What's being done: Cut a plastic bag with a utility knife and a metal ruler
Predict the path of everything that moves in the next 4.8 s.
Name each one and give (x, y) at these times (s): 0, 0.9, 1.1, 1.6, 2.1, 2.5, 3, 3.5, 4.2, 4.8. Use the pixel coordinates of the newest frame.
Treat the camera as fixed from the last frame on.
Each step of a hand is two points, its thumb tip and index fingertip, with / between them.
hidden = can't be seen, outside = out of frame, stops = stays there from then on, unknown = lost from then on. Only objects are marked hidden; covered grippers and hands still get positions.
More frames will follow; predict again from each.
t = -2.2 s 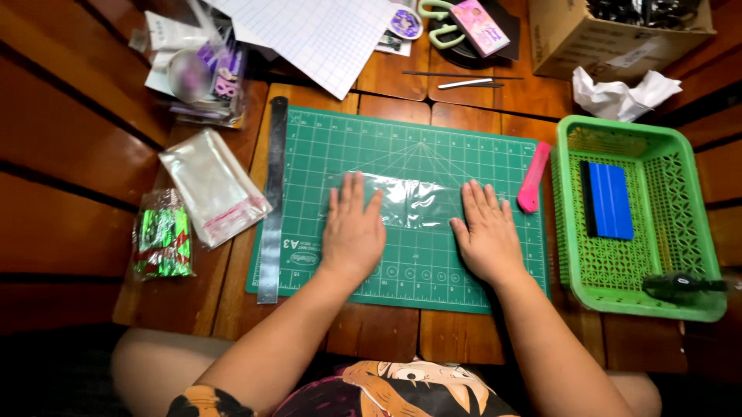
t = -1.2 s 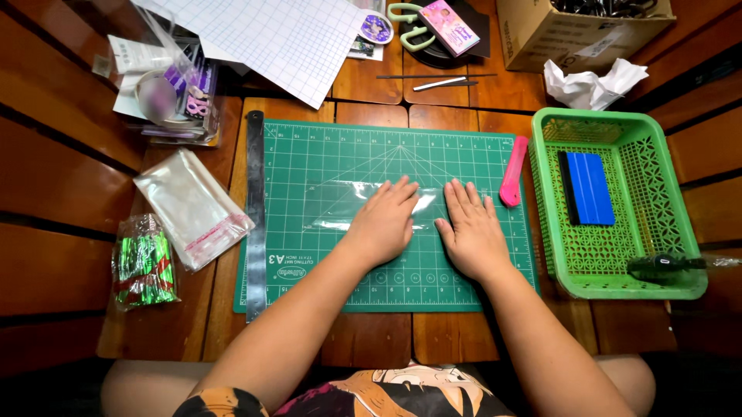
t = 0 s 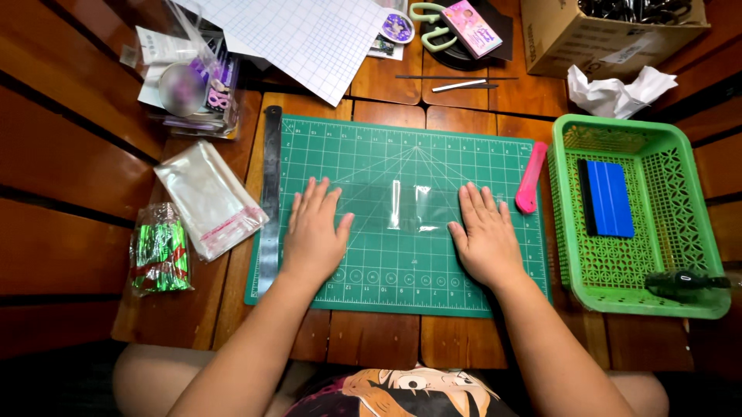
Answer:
left hand: (351, 215)/(339, 196) (362, 207)/(352, 189) (371, 211)/(362, 193) (393, 209)/(386, 194) (420, 214)/(410, 196) (436, 216)/(425, 200) (443, 220)/(442, 198) (447, 226)/(442, 199) stops

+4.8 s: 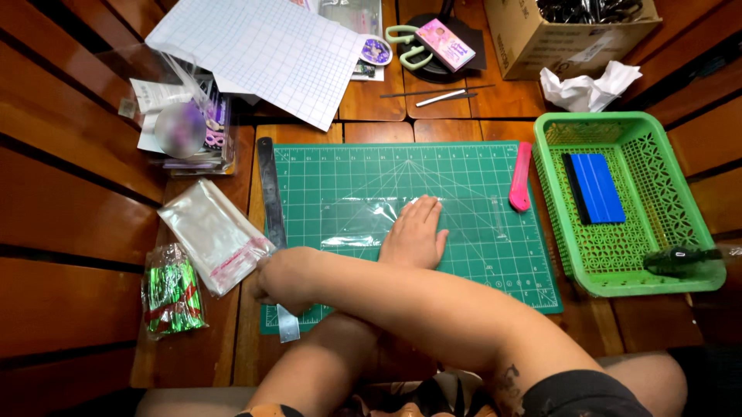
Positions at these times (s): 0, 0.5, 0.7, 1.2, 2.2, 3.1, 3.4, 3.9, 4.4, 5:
metal ruler: (276, 236) (276, 238) (277, 238) (279, 238) (283, 239) (295, 232) (298, 231) (295, 231) (450, 108) (457, 250)
left hand: (446, 234)/(438, 206) (446, 233)/(438, 206) (445, 233)/(437, 206) (446, 234)/(438, 206) (446, 233)/(439, 205) (448, 234)/(441, 207) (445, 232)/(438, 204) (445, 232)/(439, 204) (430, 240)/(421, 211) (441, 228)/(440, 205)
right hand: (275, 302)/(275, 299) (262, 226)/(275, 207) (254, 213)/(272, 188) (255, 207)/(261, 179) (261, 190)/(266, 176) (265, 163)/(280, 147) (269, 155)/(279, 152) (280, 202)/(293, 182) (432, 153)/(440, 143) (459, 250)/(471, 219)

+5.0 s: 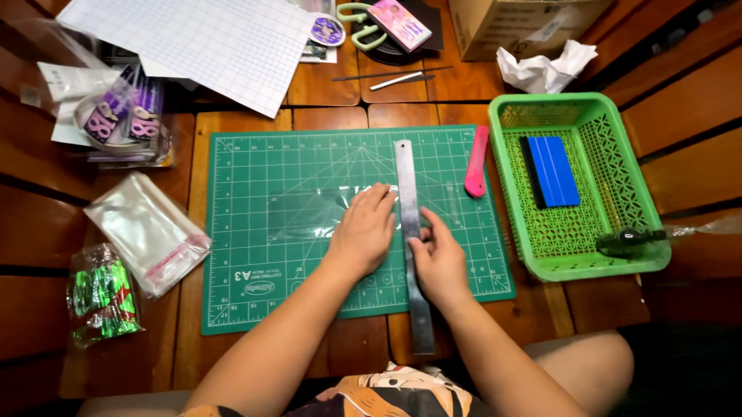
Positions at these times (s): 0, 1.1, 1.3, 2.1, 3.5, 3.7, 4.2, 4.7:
metal ruler: (412, 241) (395, 246) stops
right hand: (413, 241)/(425, 209) (390, 267)/(400, 233) (390, 265)/(400, 233) (393, 265)/(402, 234) (392, 287)/(403, 247) stops

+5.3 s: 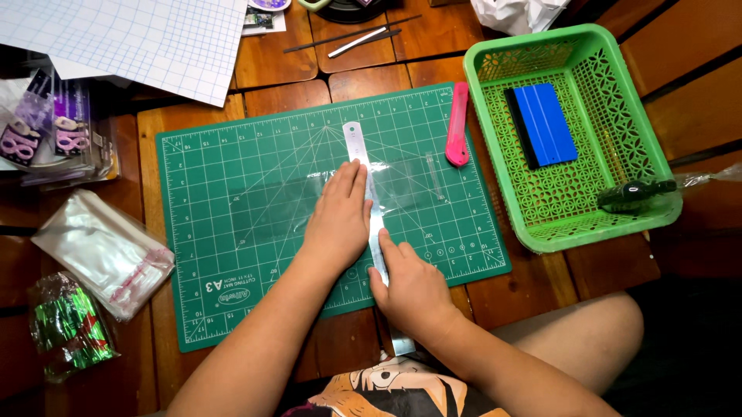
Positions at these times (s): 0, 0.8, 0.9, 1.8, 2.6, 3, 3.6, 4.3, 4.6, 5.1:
pink utility knife: (458, 124) (455, 117) (449, 119) (427, 185) (414, 186) (379, 190) (372, 193) (374, 207) (382, 230) (393, 253)
left hand: (369, 203)/(362, 169) (373, 225)/(361, 175) (371, 227)/(359, 175) (377, 224)/(364, 173) (373, 225)/(362, 175) (378, 223)/(364, 170) (378, 222)/(365, 177) (376, 224)/(363, 180) (376, 223)/(362, 179) (373, 218)/(365, 183)
right hand: (372, 272)/(382, 232) (441, 130)/(448, 114) (443, 127)/(451, 105) (432, 207)/(437, 159) (422, 198)/(425, 165) (386, 211)/(388, 172) (377, 210)/(377, 176) (380, 227)/(376, 195) (393, 259)/(386, 223) (406, 283)/(399, 242)

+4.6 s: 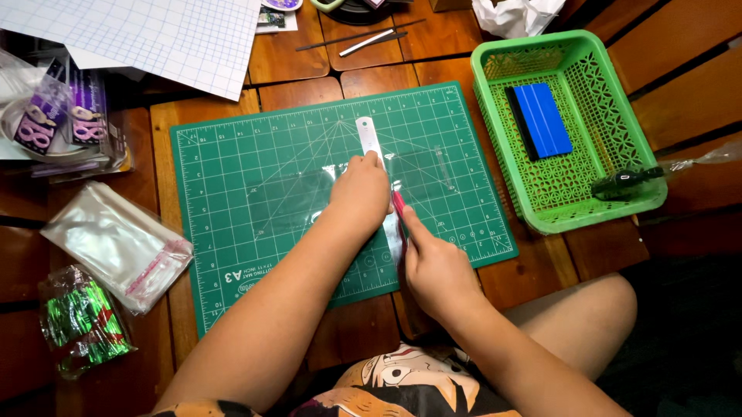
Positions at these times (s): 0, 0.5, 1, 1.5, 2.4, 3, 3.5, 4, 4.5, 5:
pink utility knife: (405, 215) (416, 238) (406, 173) (393, 179) (417, 243) (415, 177) (393, 177) (400, 203) (458, 211) (445, 97)
right hand: (414, 245)/(404, 212) (426, 268)/(416, 229) (415, 204)/(408, 162) (395, 201)/(391, 164) (426, 269)/(419, 233) (419, 200)/(420, 166) (394, 199)/(393, 167) (404, 227)/(397, 195) (459, 223)/(455, 210) (446, 118)/(443, 80)

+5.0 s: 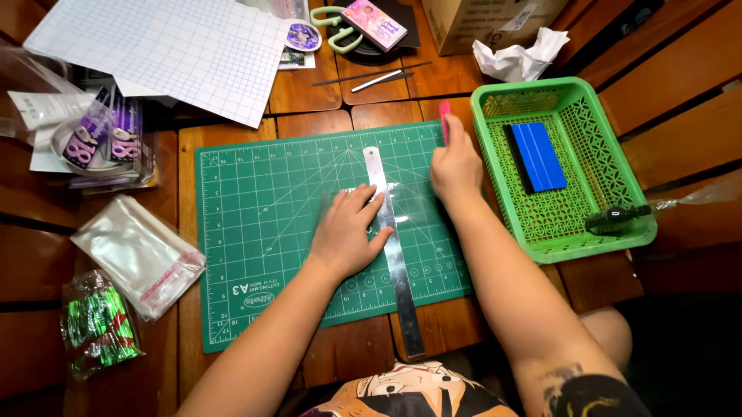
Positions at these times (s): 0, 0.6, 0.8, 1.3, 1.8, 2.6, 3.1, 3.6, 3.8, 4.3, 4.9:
green plastic basket: (561, 168) (551, 189) (551, 186) (551, 182) (560, 167) stops
blue squeegee: (534, 156) (534, 156) (534, 156) (534, 156) (534, 156) (535, 145) (455, 61) (407, 74) stops
small clear plastic offcut: (417, 205) (417, 205) (417, 205) (417, 205) (417, 205) (417, 205) (417, 205) (417, 205) (417, 205) (415, 202) (453, 200)
right hand: (448, 151)/(446, 117) (420, 190)/(428, 166) (425, 187)/(427, 166) (516, 255)/(513, 223) (506, 223)/(509, 191) (520, 167)/(558, 144) (465, 68)/(474, 69) (412, 99)/(439, 80) (410, 179)/(417, 153) (410, 229)/(411, 194) (452, 197)/(442, 185)

